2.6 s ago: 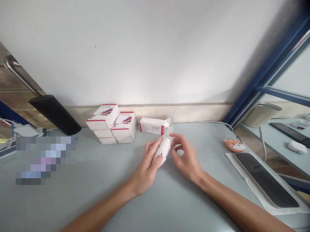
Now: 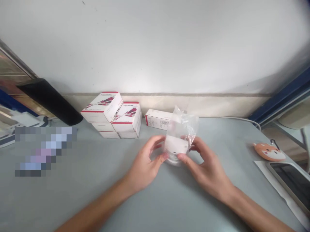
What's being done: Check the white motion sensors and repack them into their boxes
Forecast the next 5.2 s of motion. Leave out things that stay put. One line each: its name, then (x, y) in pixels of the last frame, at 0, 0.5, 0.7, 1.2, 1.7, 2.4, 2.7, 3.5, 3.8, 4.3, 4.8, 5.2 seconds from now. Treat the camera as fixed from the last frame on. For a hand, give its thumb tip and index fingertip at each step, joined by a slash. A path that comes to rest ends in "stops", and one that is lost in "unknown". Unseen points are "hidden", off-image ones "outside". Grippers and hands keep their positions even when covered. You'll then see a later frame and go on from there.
white motion sensor: (176, 148) (174, 144) (174, 143) (173, 144) (159, 138) (167, 145) (166, 144) (169, 141) (170, 144) (169, 151) (168, 159) (176, 143)
clear plastic bag: (182, 132) (176, 133) (175, 139) (174, 141) (157, 136) (167, 145) (166, 144) (169, 141) (170, 144) (171, 151) (168, 161) (176, 143)
left hand: (169, 153)/(169, 138) (165, 155)/(169, 143) (169, 159)/(169, 136) (174, 162)/(171, 144) (152, 130)/(160, 128) (158, 135)/(165, 132) (158, 136)/(164, 132) (165, 144)/(161, 128) (168, 156)/(169, 134) (171, 155)/(170, 141) (164, 144)/(171, 141) (163, 150)/(171, 136)
right hand: (180, 154)/(181, 141) (177, 157)/(175, 144) (177, 157)/(173, 149) (176, 157)/(173, 150) (186, 148)/(183, 139) (183, 153)/(183, 138) (191, 150)/(187, 136) (186, 146)/(182, 137) (187, 145)/(183, 139) (186, 143)/(187, 149) (185, 144)/(189, 155) (190, 139)/(191, 151)

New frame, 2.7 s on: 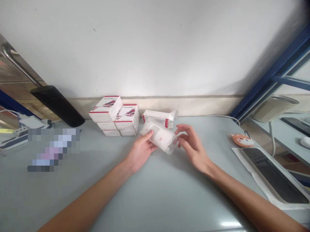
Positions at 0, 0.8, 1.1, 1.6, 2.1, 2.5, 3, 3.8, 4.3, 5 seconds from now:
white motion sensor: (160, 137) (162, 134) (163, 136) (163, 142) (162, 148) (168, 134) (166, 137) (160, 150) (188, 121) (170, 125)
clear plastic bag: (160, 137) (162, 134) (163, 136) (164, 142) (162, 149) (168, 134) (166, 137) (160, 150) (188, 120) (170, 122)
white and red sensor box: (158, 119) (158, 119) (158, 119) (158, 119) (158, 119) (158, 119) (158, 119) (158, 119) (158, 117) (170, 143)
left hand: (153, 130)/(159, 127) (159, 135)/(156, 124) (162, 146)/(162, 128) (164, 144)/(164, 135) (159, 135)/(164, 134) (157, 138)/(163, 129) (158, 133)/(157, 142) (149, 128)/(149, 147) (175, 119)/(175, 111) unknown
right hand: (179, 139)/(176, 129) (175, 135)/(173, 131) (176, 135)/(174, 132) (176, 135)/(177, 140) (175, 136)/(179, 145) (179, 132)/(181, 142) (179, 131)/(183, 142) (173, 162)/(160, 141) (188, 125)/(189, 115) (179, 140)/(176, 133)

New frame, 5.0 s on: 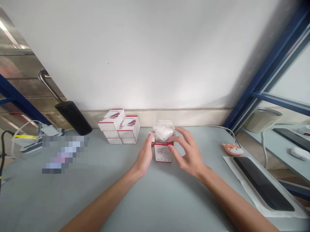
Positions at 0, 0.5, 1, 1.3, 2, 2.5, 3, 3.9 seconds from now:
white motion sensor: (163, 133) (163, 145) hidden hidden hidden hidden hidden hidden
clear plastic bag: (163, 131) (163, 145) hidden hidden hidden hidden hidden hidden
white and red sensor box: (163, 150) (163, 151) (164, 150) (166, 150) (164, 150) (160, 135) (127, 118) (129, 119)
right hand: (170, 146)/(168, 140) (171, 150)/(169, 150) (171, 145)/(167, 142) (172, 143)/(170, 133) (172, 147)/(169, 143) (163, 146)/(170, 130) (121, 132)/(115, 123) (172, 147)/(164, 142)

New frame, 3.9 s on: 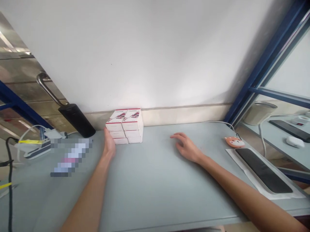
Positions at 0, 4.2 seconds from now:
left hand: (105, 126)/(117, 121) (146, 146)/(149, 142)
right hand: (178, 143)/(170, 138) (218, 119)/(208, 119)

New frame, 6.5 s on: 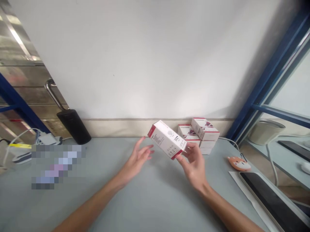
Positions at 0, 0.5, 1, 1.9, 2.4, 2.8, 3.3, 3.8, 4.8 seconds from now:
white and red sensor box: (167, 139) (161, 166) (163, 167) (162, 171) (161, 172) (158, 165) (159, 161) (156, 164) (157, 164)
small packet of screws: hidden hidden hidden hidden (168, 166) (165, 160) (163, 160) (191, 135) (183, 133)
white mounting bracket: hidden hidden hidden hidden (159, 171) (156, 166) (158, 161) (156, 161) (155, 167)
left hand: (147, 149)/(147, 138) (159, 172)/(156, 151) (157, 171)/(157, 150) (160, 173)/(165, 173) (159, 174)/(152, 175) (157, 167)/(149, 180) (152, 164)/(157, 167) (147, 164)/(151, 170) (152, 165)/(154, 176)
right hand: (176, 154)/(182, 147) (169, 167)/(164, 153) (166, 175)/(162, 155) (175, 176)/(166, 168) (179, 167)/(172, 161) (178, 164)/(167, 162) (170, 159)/(166, 158) (194, 138)/(194, 137) (167, 168)/(158, 163)

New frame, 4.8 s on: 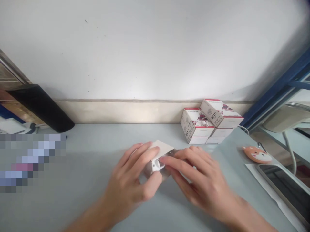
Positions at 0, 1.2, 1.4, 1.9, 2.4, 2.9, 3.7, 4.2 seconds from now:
white and red sensor box: (159, 160) (154, 153) (152, 150) (155, 157) (161, 162) (163, 153) (123, 145) (109, 144)
white mounting bracket: (157, 165) (201, 117) (201, 117) stops
white motion sensor: hidden (153, 151) (151, 149) (155, 155) (159, 161) (166, 154) (189, 149) (177, 151)
clear plastic bag: hidden (154, 150) (152, 148) (156, 154) (160, 160) (167, 153) (191, 148) (178, 151)
left hand: (152, 164)/(156, 181) (150, 158)/(145, 163) (151, 155)/(145, 159) (151, 160)/(150, 170) (152, 164)/(158, 175) (148, 157)/(162, 148) (122, 144)/(126, 125) (143, 147)/(148, 136)
right hand: (175, 169)/(162, 162) (200, 116)/(198, 119) (201, 113)/(199, 116) (176, 157)/(171, 153) (171, 154)/(171, 152) (181, 146)/(180, 147) (211, 125)/(205, 135) (193, 136)/(189, 134)

